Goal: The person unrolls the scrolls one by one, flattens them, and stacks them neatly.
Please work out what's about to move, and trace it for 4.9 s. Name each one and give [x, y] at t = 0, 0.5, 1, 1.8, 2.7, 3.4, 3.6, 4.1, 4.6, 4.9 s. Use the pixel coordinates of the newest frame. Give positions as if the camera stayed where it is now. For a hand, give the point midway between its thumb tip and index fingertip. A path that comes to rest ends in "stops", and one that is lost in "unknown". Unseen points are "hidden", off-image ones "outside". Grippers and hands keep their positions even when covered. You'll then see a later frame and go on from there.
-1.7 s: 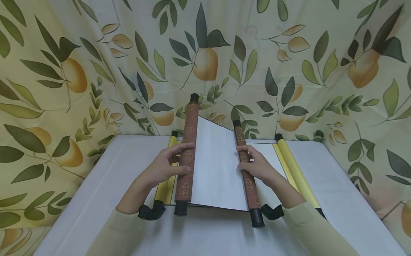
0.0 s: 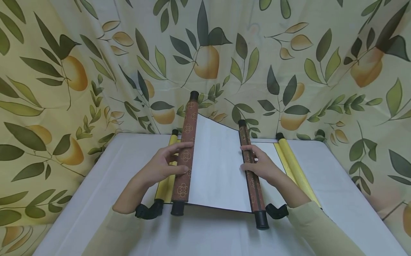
left hand: [197, 157] [197, 158] [196, 158] [191, 158] [189, 162] [184, 162] [183, 163] [181, 160] [178, 163] [176, 163]
right hand: [249, 157] [251, 157] [252, 156] [253, 155] [258, 152] [261, 152] [261, 152] [263, 152] [265, 152] [266, 153]

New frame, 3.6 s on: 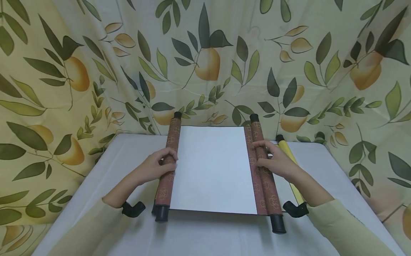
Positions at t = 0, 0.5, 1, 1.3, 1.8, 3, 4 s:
left hand: [183, 164] [182, 161] [178, 164] [177, 163] [175, 164] [171, 163] [169, 163]
right hand: [261, 153] [263, 153] [265, 153] [266, 154] [267, 154] stops

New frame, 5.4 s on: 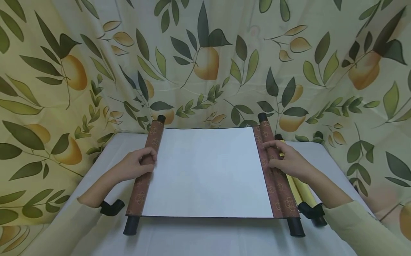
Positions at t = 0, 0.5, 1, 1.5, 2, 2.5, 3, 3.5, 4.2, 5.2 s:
reddish-brown scroll with white paper: [209, 170] [209, 171] [209, 171] [207, 171] [206, 172] [204, 173] [205, 173] [207, 174] [205, 180] [203, 174]
left hand: [162, 163] [160, 165] [161, 163] [156, 163] [153, 162] [148, 164] [146, 163] [142, 161] [144, 164] [152, 158]
right hand: [273, 155] [273, 156] [275, 156] [276, 157] [277, 158] [277, 159] [279, 160] [280, 161] [276, 167] [266, 163]

